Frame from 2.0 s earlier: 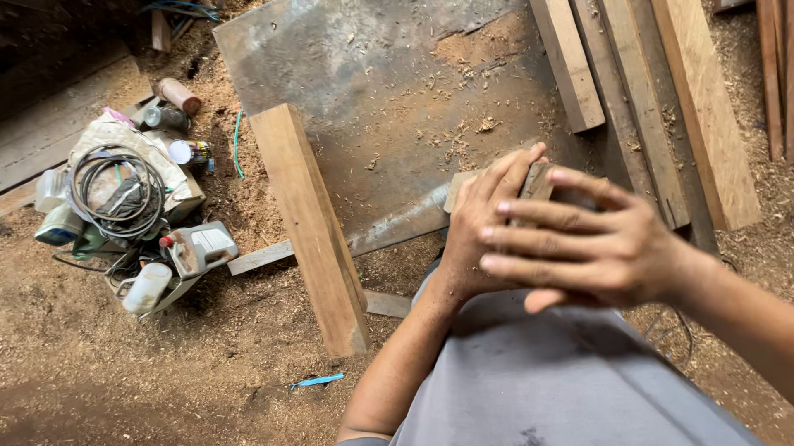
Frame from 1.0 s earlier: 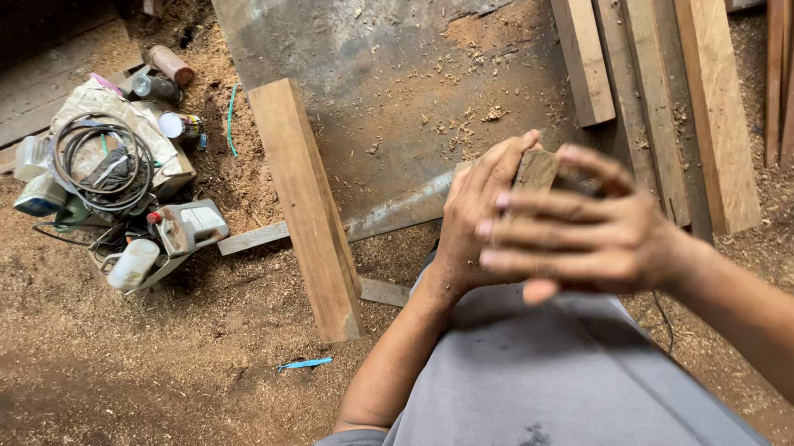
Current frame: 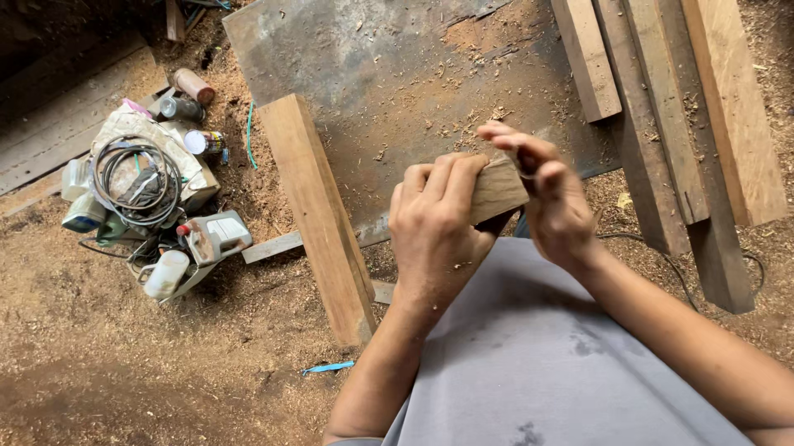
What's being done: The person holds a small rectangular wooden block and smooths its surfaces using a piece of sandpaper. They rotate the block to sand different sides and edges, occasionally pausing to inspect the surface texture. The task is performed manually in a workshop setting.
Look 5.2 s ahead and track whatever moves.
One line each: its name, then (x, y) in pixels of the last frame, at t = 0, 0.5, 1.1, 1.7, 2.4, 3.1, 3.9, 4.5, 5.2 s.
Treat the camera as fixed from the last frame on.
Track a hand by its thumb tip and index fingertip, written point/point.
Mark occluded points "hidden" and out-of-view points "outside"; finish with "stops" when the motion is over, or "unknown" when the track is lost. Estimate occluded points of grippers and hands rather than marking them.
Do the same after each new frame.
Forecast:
tapered wooden block: (496, 192) (492, 188) (484, 185) (505, 192) (505, 176) (510, 178) (518, 177) (527, 174) (528, 174)
folded piece of sandpaper: (526, 167) (510, 175) (499, 175) (531, 168) (515, 155) (532, 148) (528, 146) (529, 198) (525, 181)
left hand: (488, 206)/(481, 158) (504, 215)/(475, 172) (489, 222)/(452, 194) (491, 229)/(484, 196) (527, 204)/(480, 187) (536, 212)/(487, 194) (538, 208)/(494, 178) (531, 218)/(503, 182) (546, 207)/(506, 183)
right hand: (560, 171)/(500, 147) (530, 180)/(491, 142) (504, 161)/(468, 145) (515, 175)/(472, 166) (536, 157)/(495, 145) (515, 169)/(507, 152) (510, 162)/(499, 150) (542, 203)/(514, 184) (551, 187)/(510, 170)

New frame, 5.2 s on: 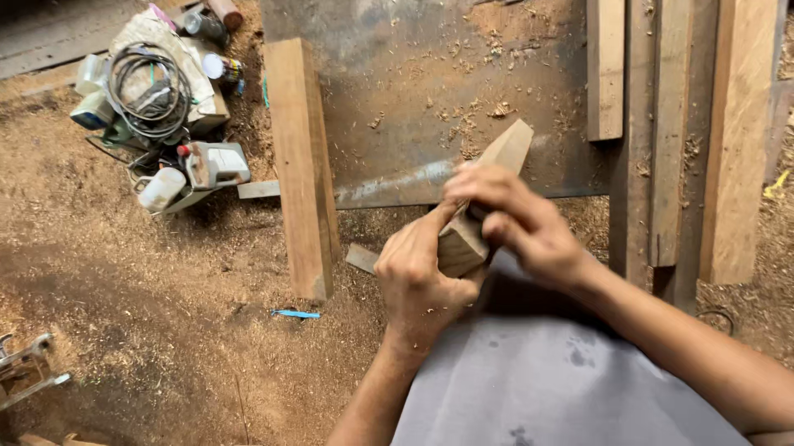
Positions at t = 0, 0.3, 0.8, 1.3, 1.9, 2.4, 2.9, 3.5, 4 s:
tapered wooden block: (479, 204) (478, 211) (478, 202) (483, 210) (478, 199) (470, 197) (445, 194) (443, 188) (450, 196)
folded piece of sandpaper: (475, 211) (487, 203) (480, 254) (495, 203) (494, 205) (494, 205) (486, 190) (477, 174) hidden
left hand: (488, 242)/(454, 208) (488, 242)/(454, 202) (481, 235)/(452, 199) (490, 242)/(462, 198) (486, 234)/(454, 174) (483, 223)/(445, 174) (456, 216)/(412, 180) (454, 220)/(408, 185) (458, 227)/(421, 201)
right hand: (495, 224)/(467, 194) (508, 206)/(465, 173) (512, 253)/(462, 218) (509, 204)/(465, 179) (526, 222)/(472, 184) (495, 214)/(464, 167) (472, 218)/(433, 167) (485, 175)/(448, 142) (474, 210)/(431, 187)

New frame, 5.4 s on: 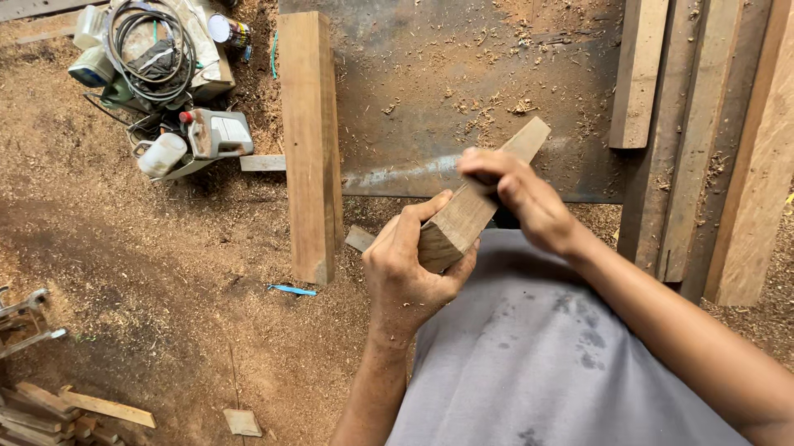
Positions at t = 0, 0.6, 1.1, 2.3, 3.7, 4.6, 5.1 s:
folded piece of sandpaper: (483, 185) (485, 186) (480, 184) hidden (508, 149) (487, 153) (459, 224)
left hand: (472, 238)/(444, 198) (467, 240)/(441, 198) (468, 240)/(440, 197) (468, 243)/(420, 214) (471, 244)/(422, 214) (464, 244)/(419, 209) (460, 249)/(427, 201)
right hand: (510, 181)/(472, 165) (510, 181)/(472, 170) (509, 183)/(473, 162) (498, 191)/(465, 167) (508, 162)/(489, 146) (489, 163)/(472, 145) (487, 228)/(456, 198)

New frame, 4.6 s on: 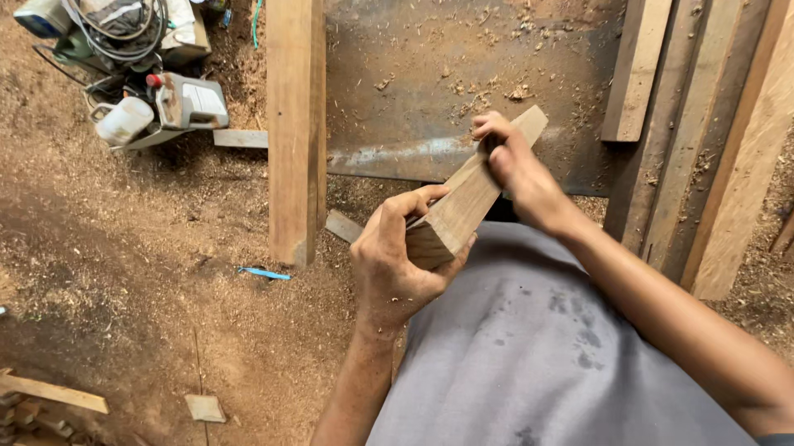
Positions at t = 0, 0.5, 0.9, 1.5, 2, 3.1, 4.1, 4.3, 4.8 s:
tapered wooden block: (469, 198) (471, 193) (468, 195) (466, 199) (477, 196) (457, 193) (455, 191) (462, 197) (438, 184)
folded piece of sandpaper: (491, 146) (466, 219) (468, 210) (486, 186) (479, 218) (447, 215) (469, 163) (471, 214) (480, 181)
left hand: (470, 239)/(427, 201) (464, 244)/(435, 193) (470, 235)/(436, 191) (479, 231)/(443, 194) (474, 236)/(446, 194) (451, 234)/(435, 185) (456, 239)/(433, 182) (447, 244)/(434, 187) (411, 231)/(395, 174)
right hand: (494, 157)/(475, 137) (497, 223)/(462, 191) (494, 214)/(459, 177) (489, 210)/(473, 184) (490, 222)/(467, 189) (461, 231)/(444, 195) (467, 180)/(459, 141) (448, 254)/(445, 175) (464, 197)/(460, 158)

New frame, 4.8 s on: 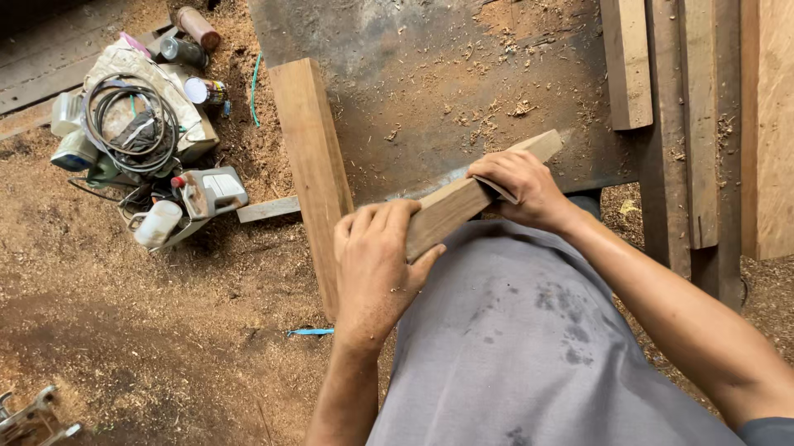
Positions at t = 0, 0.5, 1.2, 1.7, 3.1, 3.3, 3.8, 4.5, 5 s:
tapered wooden block: (459, 202) (468, 188) (535, 192) (584, 202) (466, 195) (451, 189) (472, 210) (487, 226) (503, 223)
folded piece of sandpaper: (496, 188) (494, 190) (491, 205) (592, 204) (505, 245) (496, 242) (522, 206) (522, 194) (519, 179)
left hand: (447, 255)/(419, 205) (465, 198)/(468, 169) (464, 204)/(485, 148) (504, 211)/(513, 180) (388, 228)/(432, 158) (405, 227)/(450, 111) (520, 269)/(473, 143) (510, 245)/(477, 204) (511, 250)/(470, 225)
right hand: (484, 206)/(472, 171) (480, 202)/(477, 169) (506, 213)/(485, 176) (575, 222)/(562, 185) (476, 249)/(438, 223) (473, 251)/(434, 227) (504, 227)/(510, 165) (552, 216)/(507, 175) (519, 176)/(499, 163)

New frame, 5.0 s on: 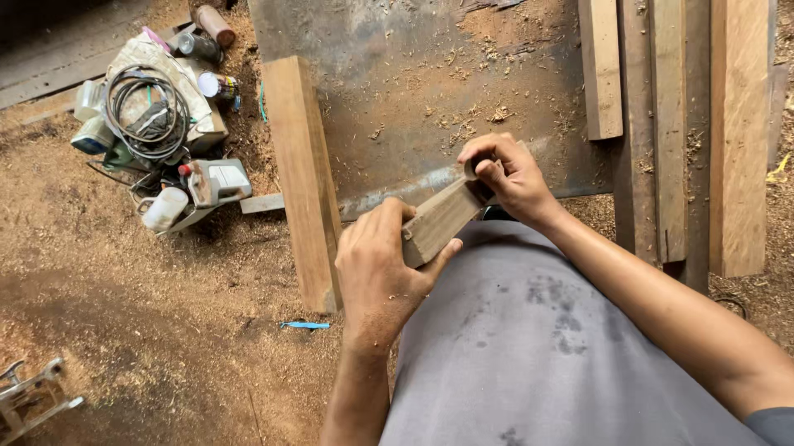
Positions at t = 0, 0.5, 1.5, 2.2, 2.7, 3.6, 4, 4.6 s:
tapered wooden block: (447, 213) (452, 207) (463, 195) (452, 198) (465, 197) stops
folded piece of sandpaper: (479, 173) (477, 177) (495, 150) (482, 173) (490, 170) (492, 183) (491, 170) (487, 182)
left hand: (454, 240)/(413, 213) (461, 236)/(416, 212) (484, 229)/(434, 203) (457, 234)/(422, 199) (473, 232)/(439, 196) (479, 230)/(444, 198) (477, 228)/(440, 195) (476, 228)/(438, 195)
right hand: (475, 170)/(464, 157) (476, 177)/(466, 160) (498, 149)/(483, 140) (483, 157)/(489, 156) (487, 158)/(486, 159) (487, 178)/(484, 176) (495, 160)/(489, 162) (495, 169)/(490, 172)

